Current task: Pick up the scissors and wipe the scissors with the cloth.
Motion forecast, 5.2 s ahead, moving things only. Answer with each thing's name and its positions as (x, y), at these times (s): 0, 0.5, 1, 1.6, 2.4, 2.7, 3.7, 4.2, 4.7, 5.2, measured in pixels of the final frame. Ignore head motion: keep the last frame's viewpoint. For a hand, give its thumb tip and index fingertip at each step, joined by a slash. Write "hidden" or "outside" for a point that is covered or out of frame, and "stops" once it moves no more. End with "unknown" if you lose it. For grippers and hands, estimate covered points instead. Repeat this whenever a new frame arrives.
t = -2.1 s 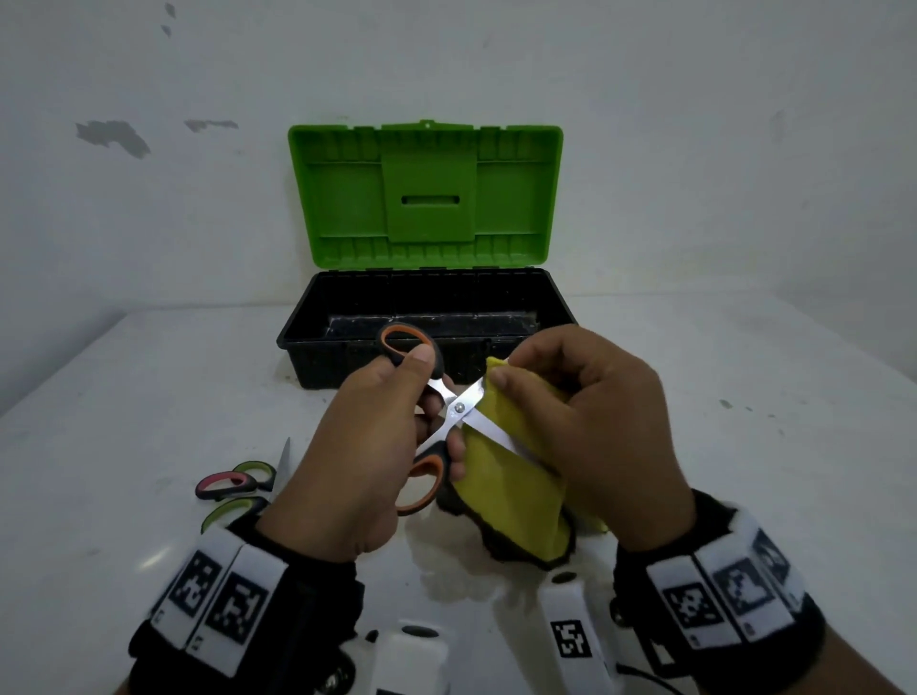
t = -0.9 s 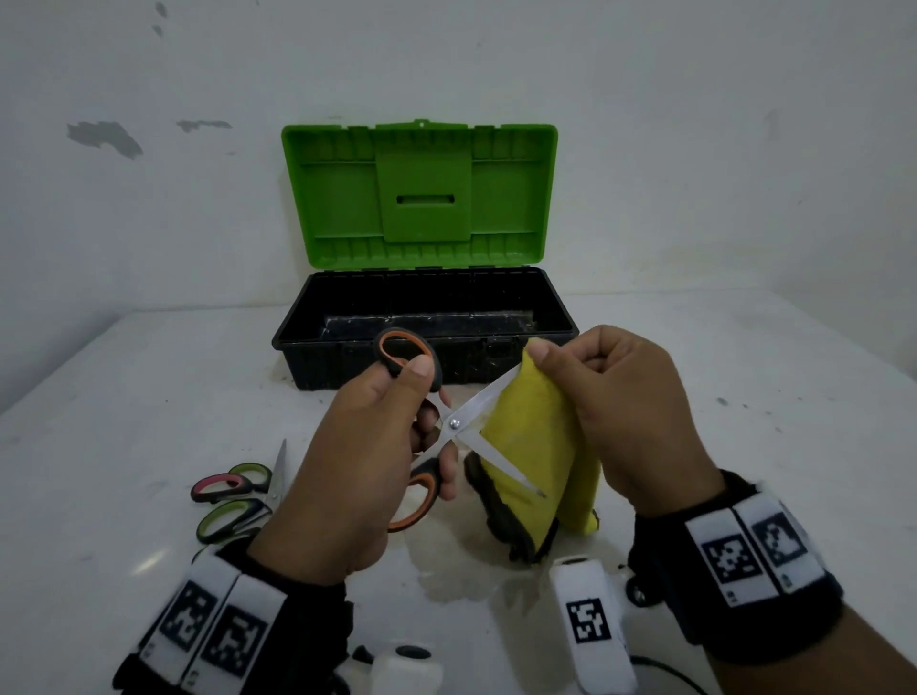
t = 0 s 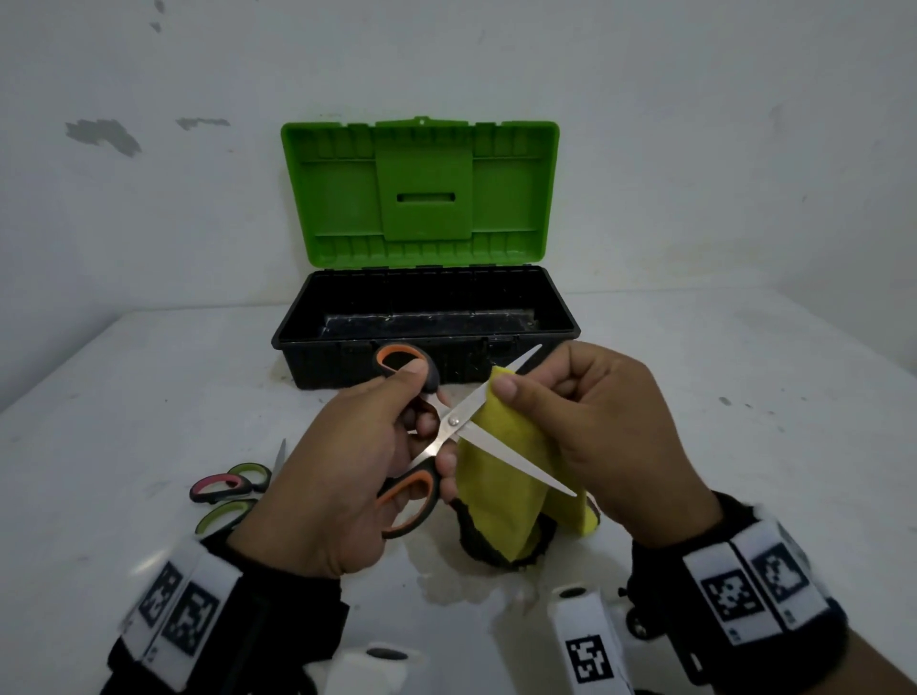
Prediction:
orange-and-black scissors: (453, 423) (448, 417) (451, 416) (460, 413) (459, 416) (459, 420) (447, 402) (444, 410) (431, 408) (435, 443)
yellow cloth with dark edging: (512, 480) (553, 440) (514, 487) (531, 461) (526, 490) (521, 501) (503, 446) (493, 475) (499, 488) (566, 438)
left hand: (422, 355)/(441, 384) (416, 350)/(439, 379) (424, 347)/(443, 387) (438, 343)/(461, 388) (441, 346)/(455, 391) (443, 349)/(460, 391) (400, 341)/(431, 358) (407, 337)/(448, 358) (381, 354)/(414, 379) (419, 366)/(435, 411)
right hand: (496, 381)/(527, 401) (539, 347)/(564, 368) (470, 403)/(508, 418) (508, 358)/(518, 366) (488, 389)/(472, 375) (486, 392)/(471, 382) (526, 369)/(516, 374) (457, 422)/(474, 401) (483, 438)/(498, 414) (582, 369)/(594, 359)

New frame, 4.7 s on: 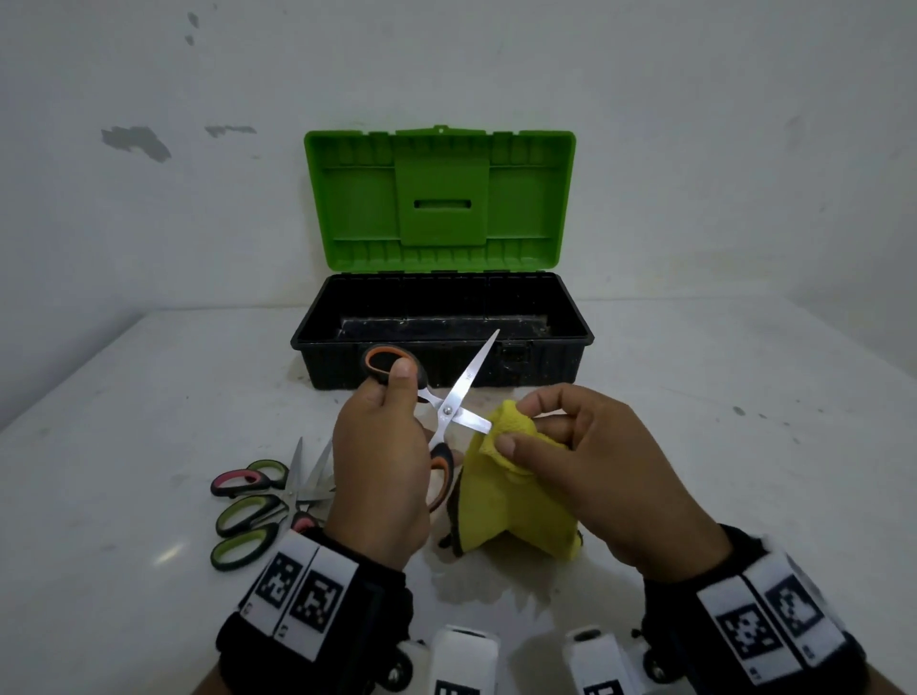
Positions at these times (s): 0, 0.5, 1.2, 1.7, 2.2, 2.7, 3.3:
orange-and-black scissors: (447, 410) (451, 444) (470, 453) (480, 468) (482, 462) (444, 427) (461, 361)
yellow cloth with dark edging: (513, 490) (579, 443) (514, 461) (527, 512) (539, 505) (607, 483) (608, 484)
left hand: (400, 356)/(431, 382) (437, 368)/(452, 413) (467, 377)/(465, 427) (481, 393)/(468, 444) (472, 389)/(474, 433) (427, 359)/(444, 393) (423, 331)/(445, 349)
right hand: (498, 440)/(513, 418) (597, 375)/(609, 365) (504, 422)/(521, 431) (493, 461)/(558, 465) (512, 456)/(564, 463) (595, 433)/(592, 448) (570, 400)/(579, 379)

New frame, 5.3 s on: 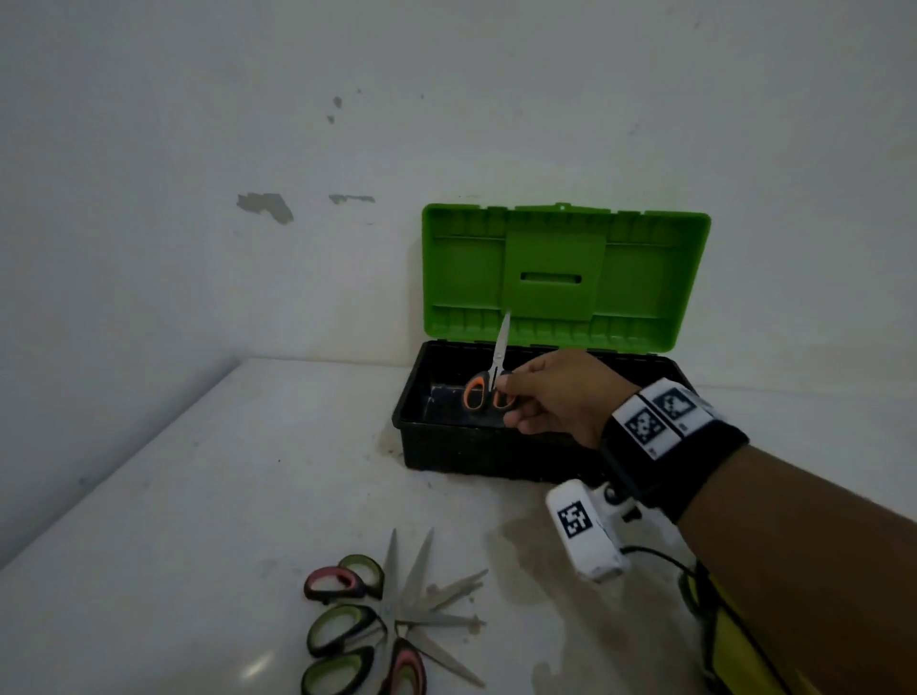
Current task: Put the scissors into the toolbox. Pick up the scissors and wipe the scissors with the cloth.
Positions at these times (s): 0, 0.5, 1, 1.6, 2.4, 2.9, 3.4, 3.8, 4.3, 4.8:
yellow cloth with dark edging: (734, 645) (734, 645) (734, 645) (734, 645) (734, 645) (734, 645) (734, 645) (734, 645) (775, 646) outside
pink-and-black scissors: (390, 609) (390, 609) (390, 609) hidden hidden hidden (652, 530) (660, 528) (663, 533) (690, 542)

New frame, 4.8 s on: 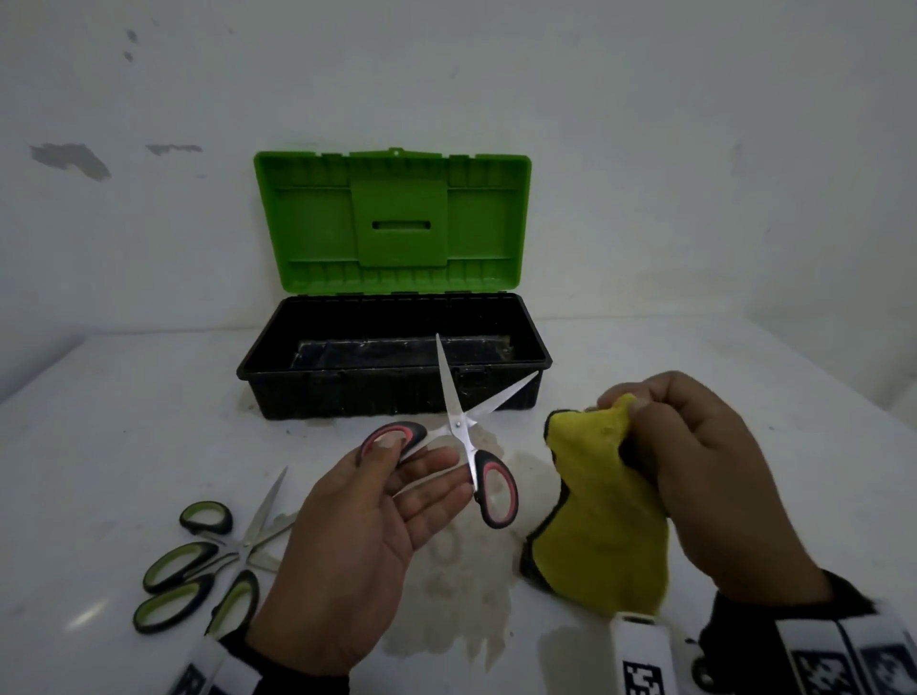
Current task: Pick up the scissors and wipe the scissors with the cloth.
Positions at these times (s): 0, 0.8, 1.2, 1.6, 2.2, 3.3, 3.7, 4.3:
yellow cloth with dark edging: (599, 509) (506, 517) (507, 521) (503, 518) (508, 519) (506, 522) (550, 504) (531, 514)
pink-and-black scissors: (458, 423) (435, 438) (438, 442) (433, 440) (431, 436) (428, 430) (433, 437) (437, 442)
left hand: (396, 433)/(428, 432) (363, 451)/(398, 439) (366, 458)/(398, 439) (363, 451)/(393, 431) (357, 450)/(394, 435) (350, 445)/(386, 428) (357, 453)/(398, 445) (362, 464)/(398, 454)
right hand: (633, 397)/(616, 418) (456, 431)/(459, 422) (462, 422)/(464, 415) (455, 422)/(455, 418) (460, 414)/(462, 414) (458, 415)/(456, 415) (524, 377)/(524, 382) (488, 398)/(485, 405)

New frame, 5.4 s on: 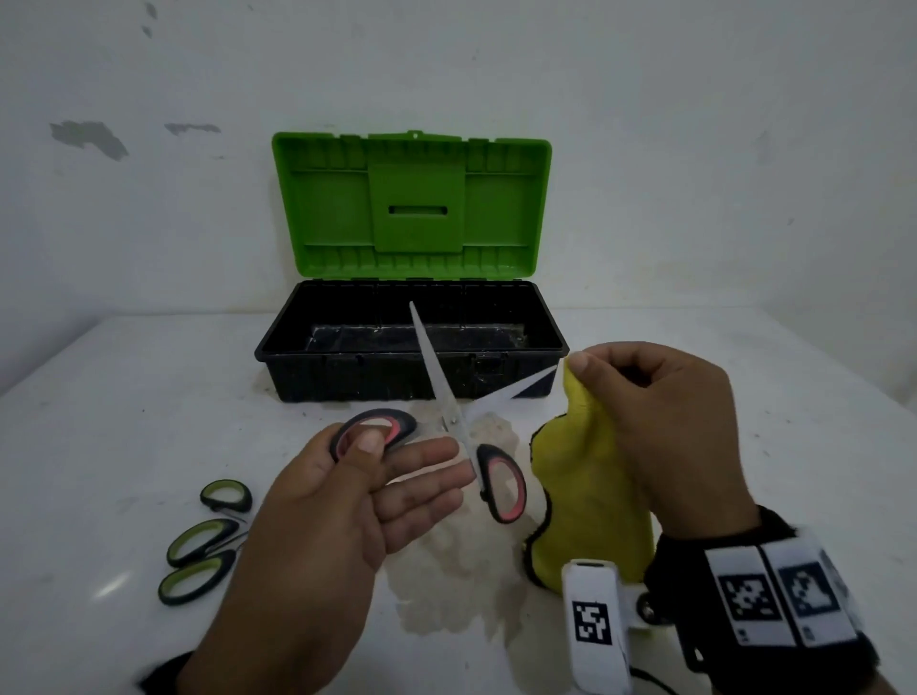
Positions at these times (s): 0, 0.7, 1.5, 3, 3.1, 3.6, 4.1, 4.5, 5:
yellow cloth with dark edging: (585, 484) (557, 529) (561, 551) (604, 511) (607, 515) (606, 525) (596, 536) (588, 555) (522, 541)
pink-and-black scissors: (453, 420) (459, 424) (457, 432) (449, 483) (444, 488) (423, 497) (441, 482) (441, 448) (424, 393)
left hand: (374, 428)/(415, 425) (385, 432)/(430, 424) (381, 429)/(423, 424) (388, 441)/(417, 456) (390, 439)/(416, 457) (392, 419)/(440, 468) (397, 409)/(428, 439) (389, 393)/(413, 406) (366, 365)/(386, 372)
right hand: (576, 356)/(575, 365) (494, 403)/(497, 405) (480, 434)/(476, 429) (598, 386)/(599, 394) (600, 395)/(599, 403) (593, 406)/(592, 413) (573, 417)/(573, 424) (536, 457)/(542, 472) (472, 446)/(474, 457)

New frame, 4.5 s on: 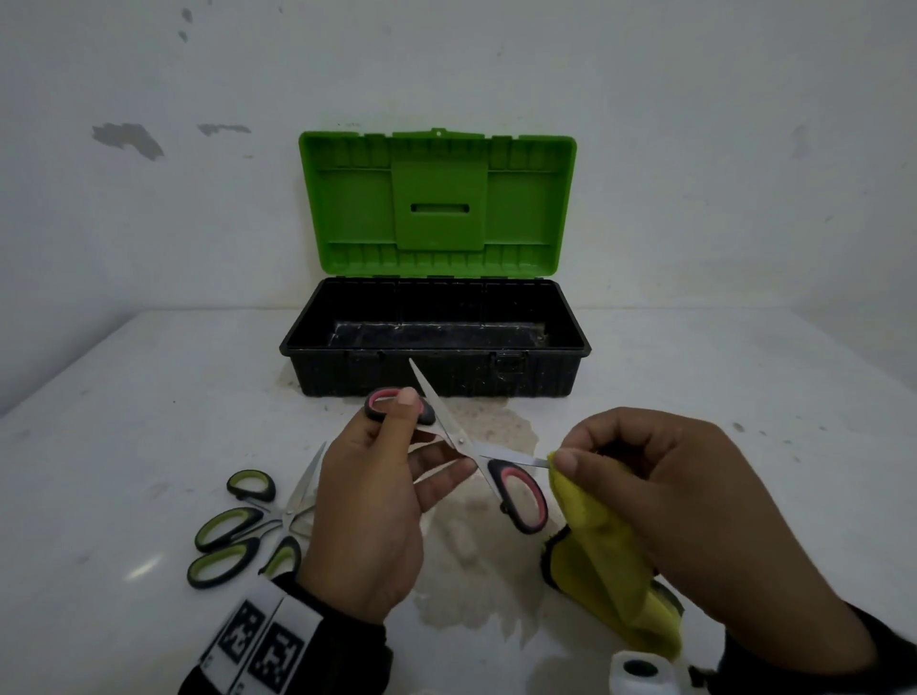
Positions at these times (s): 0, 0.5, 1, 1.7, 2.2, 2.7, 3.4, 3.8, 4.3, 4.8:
yellow cloth with dark edging: (609, 556) (541, 540) (509, 571) (592, 484) (542, 531) (543, 528) (558, 506) (570, 483) (536, 519) (530, 526)
pink-and-black scissors: (461, 444) (445, 389) (436, 374) (457, 422) (455, 426) (462, 432) (461, 440) stops
left hand: (411, 389)/(434, 401) (388, 360)/(408, 368) (361, 362)/(400, 365) (390, 352)/(424, 370) (403, 351)/(434, 369) (414, 354)/(445, 375) (419, 361)/(443, 386) (417, 373)/(442, 397) (415, 367)/(440, 381) (413, 365)/(441, 387)
right hand: (557, 456)/(563, 471) (492, 443)/(494, 453) (460, 468)/(457, 473) (546, 363)/(549, 364) (476, 432)/(464, 416) (498, 402)/(491, 401) (523, 375)/(522, 375) (570, 342)/(580, 346) (479, 455)/(477, 406) (478, 434)/(475, 413)

